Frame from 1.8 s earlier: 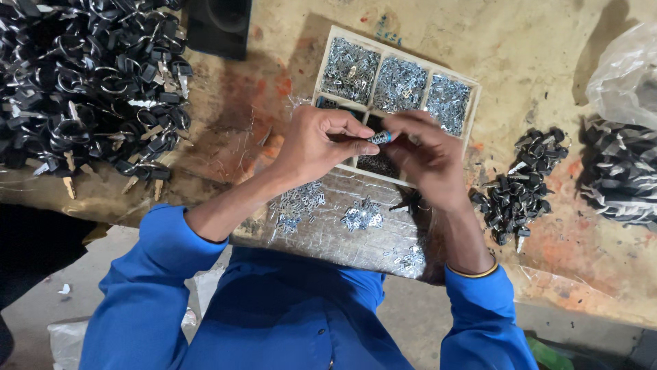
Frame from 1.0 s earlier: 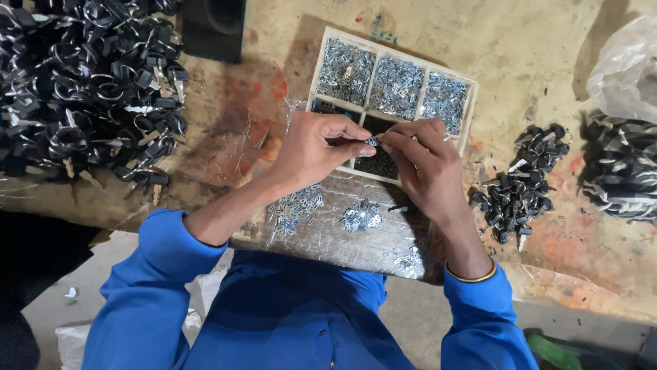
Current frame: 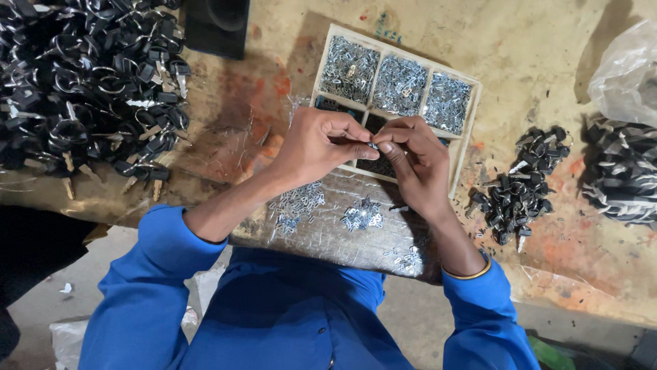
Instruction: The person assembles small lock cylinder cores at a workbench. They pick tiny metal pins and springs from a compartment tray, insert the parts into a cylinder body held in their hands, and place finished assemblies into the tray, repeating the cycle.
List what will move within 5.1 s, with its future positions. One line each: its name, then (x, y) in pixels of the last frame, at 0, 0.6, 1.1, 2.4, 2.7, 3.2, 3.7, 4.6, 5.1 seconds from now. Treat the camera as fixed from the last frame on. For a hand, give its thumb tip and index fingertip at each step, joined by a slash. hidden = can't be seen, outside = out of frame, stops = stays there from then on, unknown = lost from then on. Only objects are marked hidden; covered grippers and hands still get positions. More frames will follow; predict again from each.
right hand: (381, 144)/(378, 138) (379, 143)/(378, 137) (380, 153)/(389, 145) (380, 146)/(378, 136) (381, 149)/(378, 132) (382, 145)/(378, 137) (386, 143)/(381, 133) (383, 150)/(387, 136) (394, 138)/(392, 132)

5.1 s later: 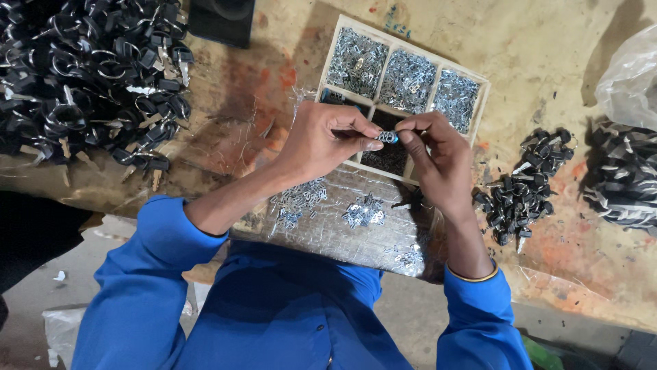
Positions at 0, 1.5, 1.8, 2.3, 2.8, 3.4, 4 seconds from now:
metal lock core with blue cap: (387, 137) (388, 135) (387, 150) (321, 242) (333, 258) (329, 258) (326, 256)
left hand: (375, 142)/(374, 134) (378, 142)/(376, 133) (375, 156)/(372, 145) (314, 249)/(311, 235) (324, 270)/(324, 256) (319, 269)/(322, 258) (317, 268)/(318, 255)
right hand: (404, 134)/(402, 128) (421, 217)/(423, 208) (399, 237)/(408, 231) (351, 277)/(370, 253) (354, 277)/(360, 272) (336, 271)/(339, 263) (338, 277)/(340, 271)

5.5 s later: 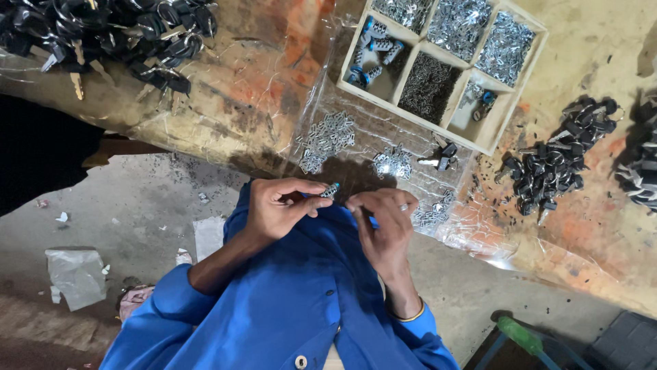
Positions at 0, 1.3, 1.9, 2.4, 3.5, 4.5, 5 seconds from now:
metal lock core with blue cap: (330, 190) (291, 175) (274, 170) (304, 184) (362, 203) (357, 204) (356, 205)
left hand: (321, 199)/(321, 188) (280, 188)/(279, 178) (269, 182)/(261, 171) (298, 198)/(293, 187) (352, 214)/(351, 201) (342, 214)/(347, 205) (346, 217)/(346, 205)
right hand: (348, 207)/(351, 202) (308, 182)/(305, 160) (284, 199)/(298, 157) (326, 209)/(320, 201) (402, 225)/(423, 211) (360, 219)/(369, 214) (362, 219)/(376, 213)

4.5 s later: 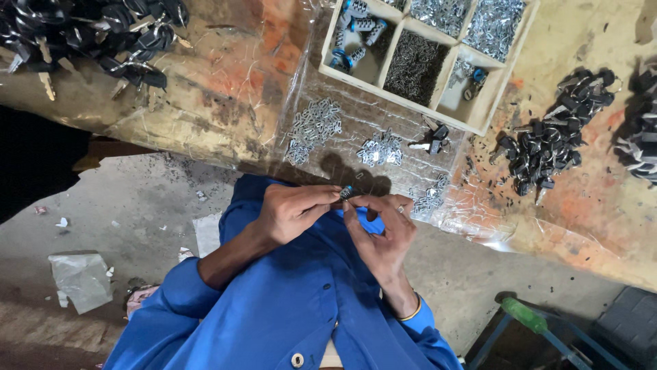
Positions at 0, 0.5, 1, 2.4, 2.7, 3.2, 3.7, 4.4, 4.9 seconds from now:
metal lock core with blue cap: (345, 193) (344, 195) (335, 189) (360, 208) (357, 203) (356, 192) hidden hidden hidden
black-headed key set: (435, 139) (435, 139) (435, 139) (435, 139) (440, 137) (389, 196) hidden hidden hidden
black-headed key set: hidden hidden hidden hidden hidden hidden hidden (577, 171) (475, 145)
left hand: (331, 204)/(334, 195) (334, 207)/(333, 195) (327, 200)/(324, 188) (342, 218)/(355, 209) (351, 205)/(358, 194) (355, 197)/(357, 183) (364, 236)/(366, 211) (366, 112)/(364, 90) (374, 56)/(363, 38)
right hand: (348, 208)/(357, 203) (351, 208)/(365, 201) (354, 207)/(362, 188) (350, 223)/(362, 210) (431, 154)/(448, 145) (386, 201)/(390, 188) (497, 154)/(516, 140) (573, 176)/(593, 164) (488, 156)/(498, 148)

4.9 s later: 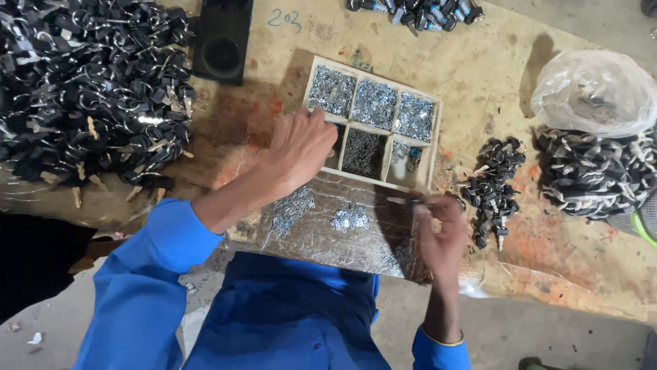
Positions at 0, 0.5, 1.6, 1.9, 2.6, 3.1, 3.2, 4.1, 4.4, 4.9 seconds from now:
black-headed key set: (415, 203) (393, 200) (394, 190) stops
left hand: (327, 151)/(317, 141) (350, 149)/(347, 139) (357, 137)/(362, 120) (358, 146)/(360, 132) (357, 148)/(355, 134) (356, 147)/(355, 134) (356, 147)/(356, 134) (356, 143)/(356, 129) (355, 143)/(356, 129) (357, 147)/(354, 134)
right hand: (421, 209)/(426, 203) (401, 194)/(398, 181) (378, 134)/(383, 128) (375, 135)/(370, 131) (370, 133)/(367, 129) (372, 137)/(374, 129) (372, 139)/(372, 130) (371, 145)/(371, 130) (374, 140)/(378, 133) (364, 138)/(365, 132)

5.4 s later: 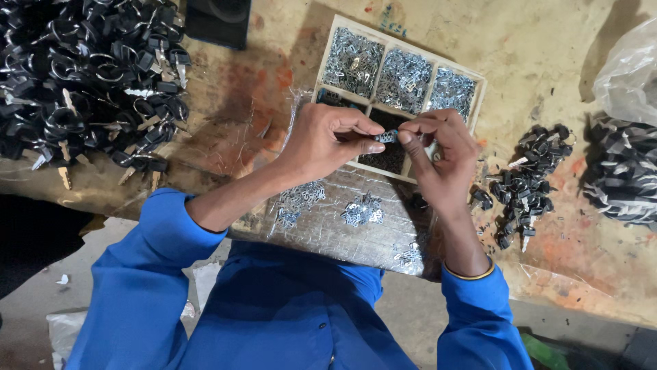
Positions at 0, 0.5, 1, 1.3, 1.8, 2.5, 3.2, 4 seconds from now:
right hand: (402, 132)/(407, 125) (408, 132)/(413, 127) (399, 144)/(403, 130) (403, 133)/(411, 126) (389, 141)/(388, 132) (394, 138)/(392, 129) (398, 142)/(401, 134) (392, 139)/(391, 126)

